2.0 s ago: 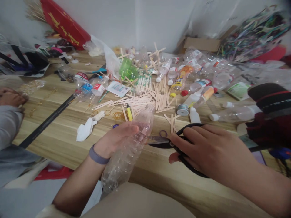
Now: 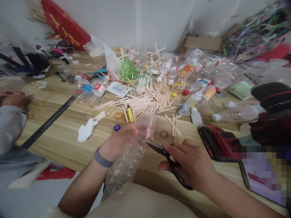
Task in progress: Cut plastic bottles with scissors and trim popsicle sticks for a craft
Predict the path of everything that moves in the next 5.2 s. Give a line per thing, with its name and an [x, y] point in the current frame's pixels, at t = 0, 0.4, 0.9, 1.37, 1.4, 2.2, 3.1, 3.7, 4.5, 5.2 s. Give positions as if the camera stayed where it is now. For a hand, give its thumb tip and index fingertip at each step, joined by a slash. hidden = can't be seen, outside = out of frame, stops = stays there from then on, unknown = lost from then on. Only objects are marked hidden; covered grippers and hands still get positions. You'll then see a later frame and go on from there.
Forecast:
clear plastic bottle without label: [132, 151] [132, 150] [132, 147] [133, 149] [133, 149] [133, 152] [134, 146] [135, 147] [135, 144] [137, 133]
black scissors: [170, 159] [170, 158] [174, 151] [175, 149] [175, 148] [173, 155] [174, 151] [174, 154] [174, 162] [166, 158]
left hand: [139, 131]/[152, 129] [138, 128]/[151, 128] [140, 126]/[150, 127] [140, 126]/[151, 127] [141, 126]/[152, 127] [140, 130]/[154, 130] [144, 127]/[153, 125] [143, 131]/[153, 130] [140, 124]/[149, 124] [148, 122]/[144, 116]
right hand: [159, 166]/[163, 153] [160, 162]/[164, 152] [166, 161]/[166, 144] [162, 159]/[168, 144] [162, 159]/[168, 143] [163, 167]/[167, 152] [164, 167]/[167, 145] [162, 165]/[167, 151] [159, 169]/[165, 156] [173, 165]/[162, 150]

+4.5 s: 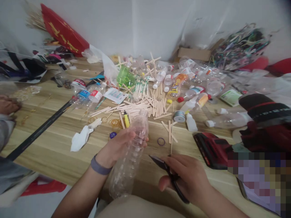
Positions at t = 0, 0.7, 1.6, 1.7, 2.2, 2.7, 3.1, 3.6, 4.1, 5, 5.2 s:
clear plastic bottle without label: [130, 154] [132, 142] [135, 157] [133, 155] [131, 153] [133, 153] [133, 152] [133, 149] [133, 152] [127, 128] [137, 124]
black scissors: [170, 173] [163, 167] [168, 168] stops
thin wooden skewer: [172, 130] [172, 130] [172, 130] [172, 130] [172, 130] [176, 126] [178, 124] [185, 131] [182, 130] [187, 124] [187, 124]
left hand: [136, 133]/[145, 133] [144, 131]/[141, 124] [140, 132]/[148, 132] [138, 132]/[147, 132] [137, 130]/[144, 132] [137, 130]/[142, 131] [137, 128]/[141, 128] [134, 126]/[138, 124] [136, 126]/[143, 128] [129, 111]/[133, 108] [145, 108]/[146, 107]
right hand: [156, 180]/[161, 166] [170, 174]/[159, 158] [153, 154]/[145, 141] [153, 154]/[146, 142] [168, 148]/[167, 151] [176, 148]/[176, 153] [179, 148]/[180, 153] [188, 158]/[187, 153] [185, 154]/[180, 152] [170, 164]/[165, 156] [170, 149]/[165, 146]

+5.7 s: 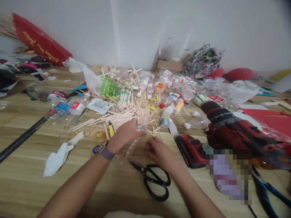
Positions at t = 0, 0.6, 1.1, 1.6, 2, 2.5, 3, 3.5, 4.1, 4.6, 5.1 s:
clear plastic bottle without label: [131, 142] [130, 137] [130, 137] [130, 137] [130, 137] [130, 137] [133, 133] [128, 128] [119, 136] [125, 149] [142, 164]
black scissors: [150, 176] [150, 176] [150, 176] [150, 176] [150, 176] [150, 176] [150, 176] [150, 176] [152, 162] [142, 116] [143, 116]
purple rubber band: [148, 148] [151, 146] [148, 161] [146, 156] [145, 155] [147, 158] [158, 148] [165, 141] stops
left hand: [147, 132]/[138, 127] [137, 138]/[136, 137] [151, 159]/[149, 166] [150, 155]/[147, 173] [147, 154]/[147, 171] [149, 156]/[145, 163] [133, 145]/[129, 135] [126, 141]/[118, 128] [119, 147]/[118, 139] [123, 156]/[126, 152] [140, 192]/[138, 160]
right hand: [149, 152]/[146, 146] [148, 150]/[148, 145] [147, 167]/[145, 159] [163, 125]/[168, 120] [166, 126]/[165, 119] [148, 154]/[148, 160] [164, 140]/[163, 143] [159, 157]/[157, 155] [159, 171]/[149, 154] [140, 117]/[142, 115] [156, 133]/[157, 142]

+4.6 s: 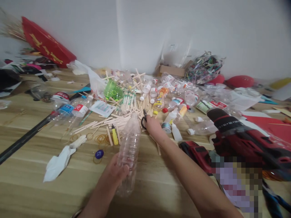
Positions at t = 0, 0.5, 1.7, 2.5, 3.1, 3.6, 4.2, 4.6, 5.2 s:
clear plastic bottle without label: [129, 154] [148, 172] [143, 176] [118, 184] [129, 178] [101, 155] [98, 154] [101, 152] [100, 152]
blue bottle cap: [99, 154] [99, 154] [99, 154] [123, 145] [138, 144] stops
left hand: [127, 162]/[129, 157] [146, 203]/[142, 167] [141, 193]/[144, 169] [124, 148]/[125, 145] [118, 197]/[131, 166] [105, 159]/[118, 146] [117, 160]/[122, 144] [122, 162]/[127, 151] [128, 165]/[132, 155]
right hand: [143, 121]/[145, 119] [161, 138]/[162, 148] [153, 145]/[159, 156] [144, 156]/[146, 164] [149, 154]/[150, 162] [164, 147]/[166, 149] [171, 145]/[171, 147] [169, 147]/[168, 150] [166, 139]/[167, 144]

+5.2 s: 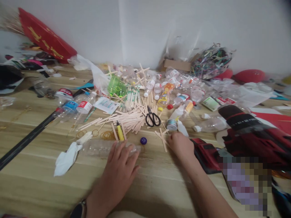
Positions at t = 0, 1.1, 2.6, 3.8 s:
clear plastic bottle without label: [107, 149] [113, 150] [113, 162] [118, 128]
black scissors: [152, 117] [152, 117] [152, 117] [170, 151]
left hand: [135, 162]/[138, 152] [123, 122]/[121, 124] [108, 176]/[115, 159] [105, 115]/[119, 119]
right hand: [172, 136]/[172, 141] [169, 143]/[166, 138] [162, 145]/[162, 144] [157, 153]/[160, 139]

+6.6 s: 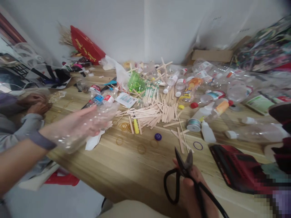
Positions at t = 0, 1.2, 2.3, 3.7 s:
clear plastic bottle without label: [86, 126] [145, 124] stops
black scissors: [187, 179] [182, 188] hidden [175, 166]
left hand: [98, 108]/[106, 111] [139, 113]/[147, 118] [147, 114]/[148, 119] [143, 117]/[145, 118]
right hand: [184, 175]/[172, 162] [169, 164]/[165, 160] unknown

